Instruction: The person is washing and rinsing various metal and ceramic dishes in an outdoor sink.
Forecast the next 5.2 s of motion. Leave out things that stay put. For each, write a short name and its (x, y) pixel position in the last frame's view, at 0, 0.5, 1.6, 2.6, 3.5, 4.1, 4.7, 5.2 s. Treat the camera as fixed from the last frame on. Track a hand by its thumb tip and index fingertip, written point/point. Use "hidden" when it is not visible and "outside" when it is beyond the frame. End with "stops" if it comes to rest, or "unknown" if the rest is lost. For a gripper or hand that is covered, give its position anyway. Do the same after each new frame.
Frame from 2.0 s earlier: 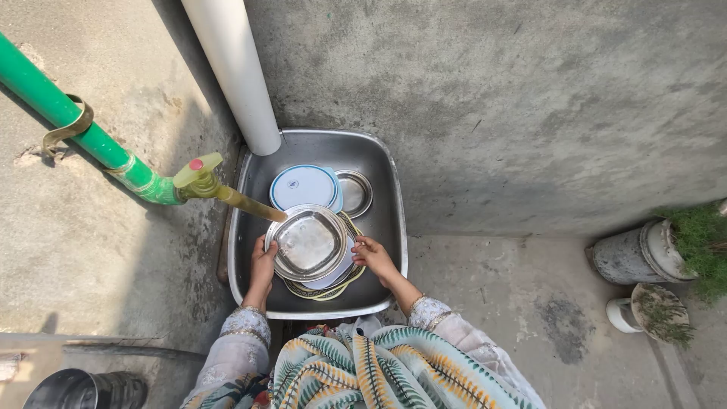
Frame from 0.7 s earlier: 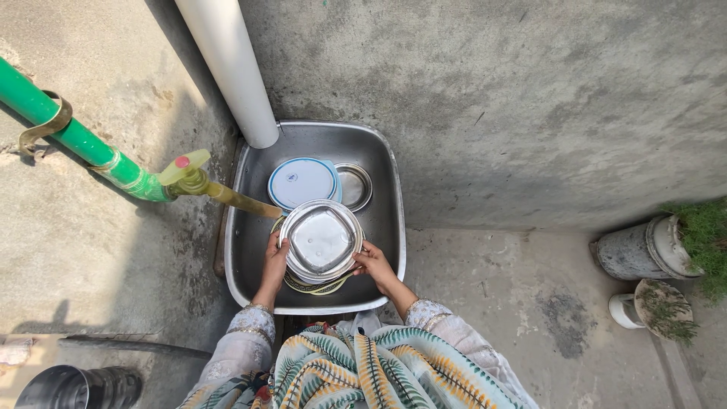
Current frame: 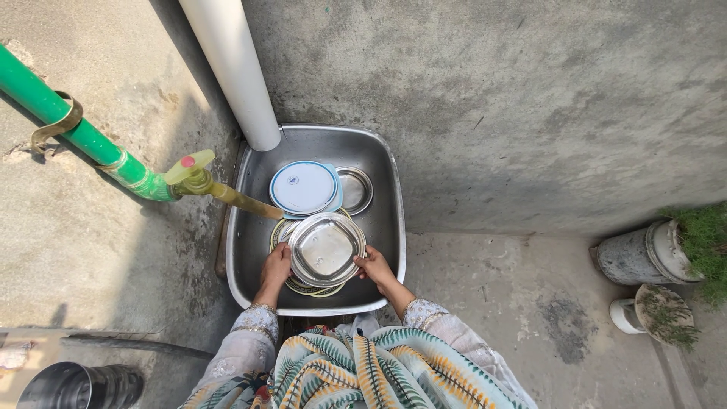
stack of steel plates: (327, 249) (338, 245) (341, 221) (333, 243) (379, 228) stops
right hand: (353, 256)/(352, 254) (363, 252)/(361, 247) (368, 239)/(378, 238) (362, 248)/(368, 243) (392, 219)/(397, 207) (396, 218)/(396, 207) (393, 217)/(394, 206) (391, 207)/(393, 195)

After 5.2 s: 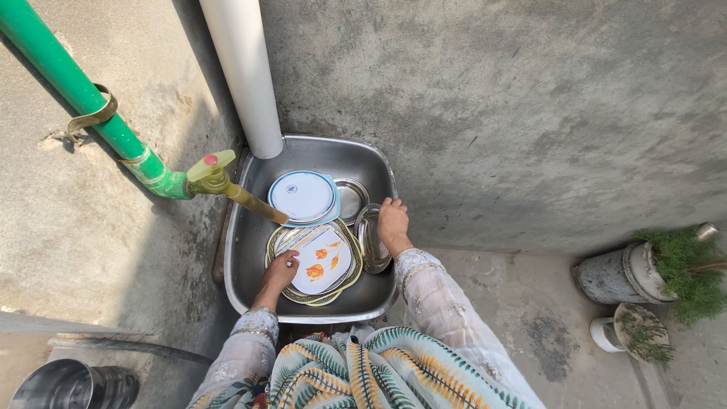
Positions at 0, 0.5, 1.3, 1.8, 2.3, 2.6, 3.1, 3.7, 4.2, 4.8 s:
stack of steel plates: (371, 239) (374, 236) (371, 236) (369, 245) (373, 256) (371, 269) (362, 276) stops
left hand: (297, 262)/(297, 254) (299, 260)/(301, 252) (300, 260)/(301, 254) (308, 271)/(307, 257) (305, 272)/(305, 261) (303, 273)/(303, 263) (305, 279)/(305, 269) (307, 278)/(306, 269) (306, 276)/(305, 267) (301, 273)/(301, 264)
right hand: (388, 217)/(390, 206) (389, 212)/(392, 202) (385, 219)/(391, 210) (378, 232)/(381, 207) (383, 246)/(390, 214) (381, 266)/(396, 232) (367, 282)/(373, 266) (360, 295)/(369, 281) (372, 289)/(373, 289) (413, 380)/(387, 381)

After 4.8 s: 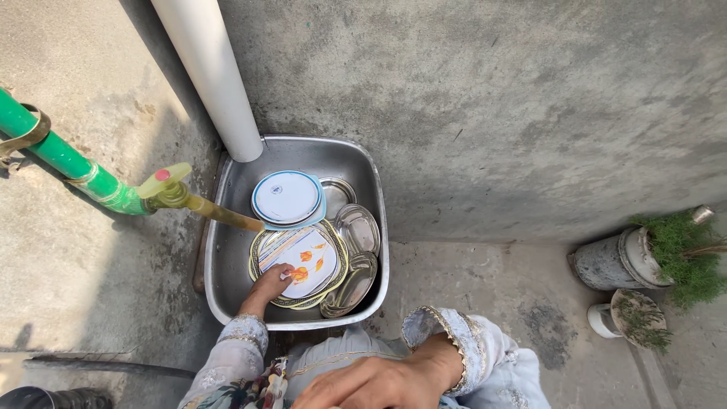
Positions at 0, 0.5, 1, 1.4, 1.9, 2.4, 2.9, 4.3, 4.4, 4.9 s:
white plates with orange flowers: (300, 261) (300, 261) (300, 261) (300, 261) (300, 261) (300, 261) (300, 261) (295, 249) stops
left hand: (292, 279)/(293, 269) (293, 279)/(293, 269) (298, 278)/(298, 268) (301, 281)/(300, 268) (303, 275)/(300, 256) (284, 264)/(275, 244) (295, 268)/(293, 248) (314, 284)/(319, 273) (319, 271)/(314, 268) (330, 265)/(311, 268)
right hand: outside outside (394, 387)/(365, 385) (358, 250)/(362, 237) (368, 249)/(376, 236) (366, 252)/(371, 244) (363, 253)/(368, 245) (358, 218)/(372, 200) stops

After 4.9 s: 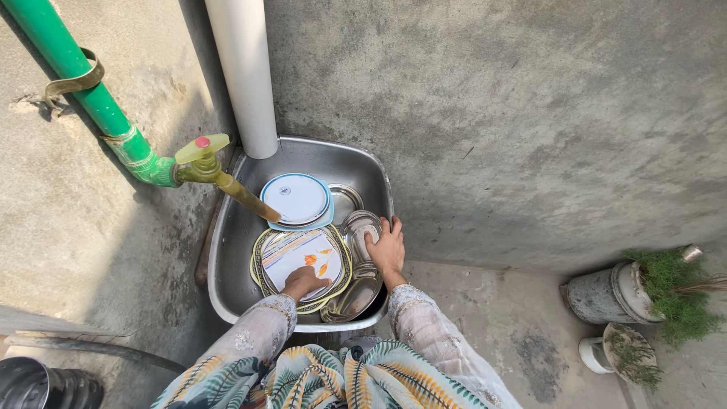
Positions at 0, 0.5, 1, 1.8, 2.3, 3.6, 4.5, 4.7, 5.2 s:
left hand: (332, 283)/(312, 285) (308, 294)/(311, 287) (317, 297)/(308, 284) (307, 273)/(306, 254) (316, 284)/(303, 243) (320, 281)/(312, 248) (315, 293)/(312, 248) (313, 293)/(313, 248) (321, 288)/(325, 247)

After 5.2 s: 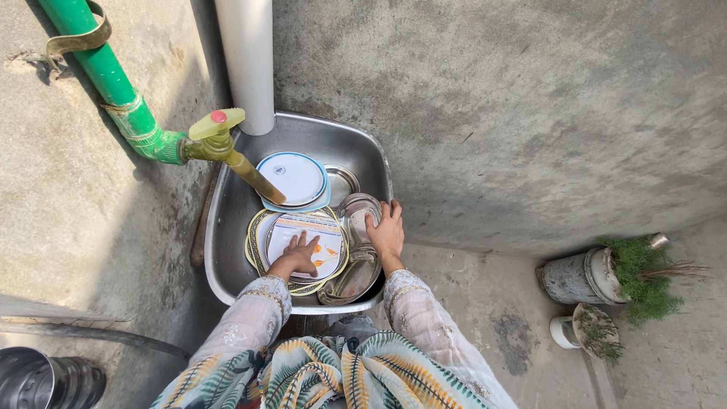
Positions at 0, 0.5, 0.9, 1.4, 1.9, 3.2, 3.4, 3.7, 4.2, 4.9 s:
white plates with orange flowers: (304, 245) (305, 248) (304, 248) (303, 248) (303, 246) (301, 247) (301, 246) (298, 246) (311, 267) (311, 267)
left hand: (315, 277)/(319, 235) (329, 279)/(340, 254) (327, 264)/(330, 250) (316, 257)/(311, 234) (305, 268)/(309, 238) (303, 271)/(302, 237) (305, 269)/(303, 235) (307, 266)/(302, 234) (301, 257)/(286, 229) (303, 289)/(278, 278)
right hand: (367, 216)/(382, 202) (366, 217)/(381, 202) (364, 216)/(379, 202) (363, 217)/(378, 201) (362, 217)/(378, 200) (361, 217)/(377, 200) (363, 219)/(377, 201) (365, 220)/(376, 200) (353, 228)/(354, 206) (317, 202)/(314, 200)

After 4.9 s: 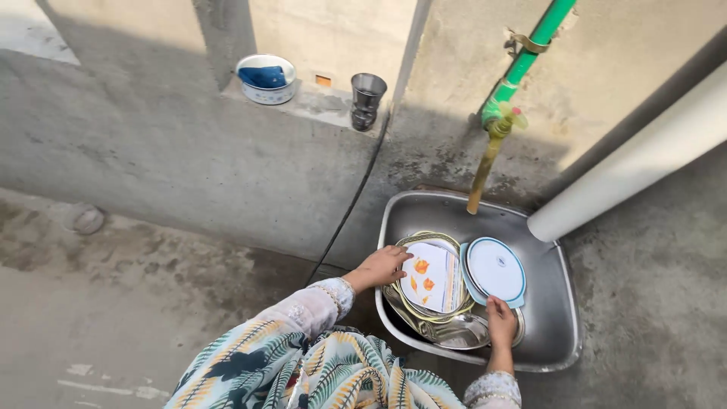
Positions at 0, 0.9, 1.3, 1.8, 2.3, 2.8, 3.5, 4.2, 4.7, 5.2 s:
left hand: (406, 278)/(414, 256) (398, 292)/(402, 267) (398, 293)/(399, 268) (406, 290)/(404, 269) (396, 290)/(394, 265) (387, 289)/(369, 265) (375, 289)/(364, 266) (371, 286)/(361, 270) stops
right hand: (491, 298)/(491, 296) (474, 302)/(474, 299) (470, 305)/(469, 302) (473, 303)/(473, 298) (460, 308)/(458, 305) (437, 310)/(434, 308) (436, 304)/(429, 303) stops

